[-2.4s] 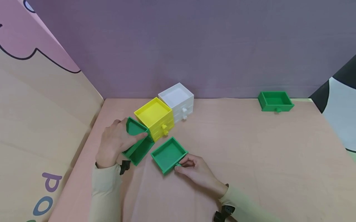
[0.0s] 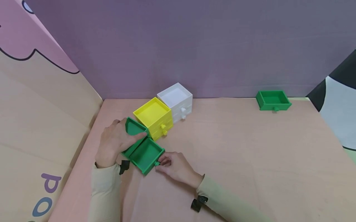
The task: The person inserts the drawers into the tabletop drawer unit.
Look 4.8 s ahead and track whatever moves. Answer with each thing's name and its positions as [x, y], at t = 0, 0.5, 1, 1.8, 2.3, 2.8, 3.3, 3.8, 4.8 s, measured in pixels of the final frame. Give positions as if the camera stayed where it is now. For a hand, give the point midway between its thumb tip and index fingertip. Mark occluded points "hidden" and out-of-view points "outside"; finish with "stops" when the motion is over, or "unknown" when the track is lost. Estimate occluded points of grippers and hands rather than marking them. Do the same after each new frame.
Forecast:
green plastic drawer: [147, 155] [147, 155] [146, 154] [145, 153] [142, 152] stops
right hand: [164, 164] [164, 163] [163, 161] [161, 159] [159, 156] [155, 154] [153, 152] [158, 152] [200, 134]

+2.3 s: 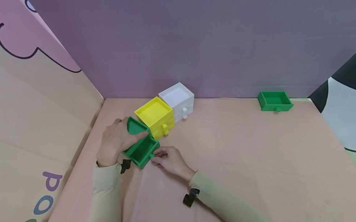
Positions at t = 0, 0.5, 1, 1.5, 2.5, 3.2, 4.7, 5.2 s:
right hand: [160, 156] [156, 153] [154, 151] [159, 152] [201, 134] [225, 126] [279, 108] [278, 109]

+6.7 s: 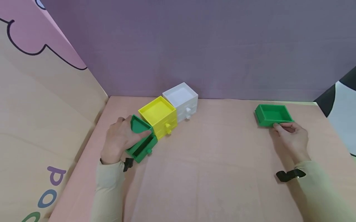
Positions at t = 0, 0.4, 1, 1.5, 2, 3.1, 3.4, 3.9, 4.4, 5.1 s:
green plastic drawer: [274, 115] [263, 121] [244, 128] [228, 135] [215, 141] [192, 151] [185, 153] [174, 154] [162, 151] [152, 151]
right hand: [279, 125] [270, 131] [253, 139] [239, 146] [226, 152] [206, 162] [200, 163] [190, 164] [178, 161] [169, 160]

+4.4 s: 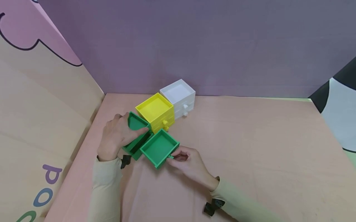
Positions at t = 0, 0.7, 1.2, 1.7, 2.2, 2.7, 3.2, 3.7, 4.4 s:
green plastic drawer: [160, 148] [150, 148] [148, 148] [147, 147] [147, 146] [147, 146] [146, 145] [145, 145] [142, 144]
right hand: [176, 158] [167, 157] [165, 157] [163, 155] [165, 153] [164, 152] [163, 151] [163, 151] [159, 147]

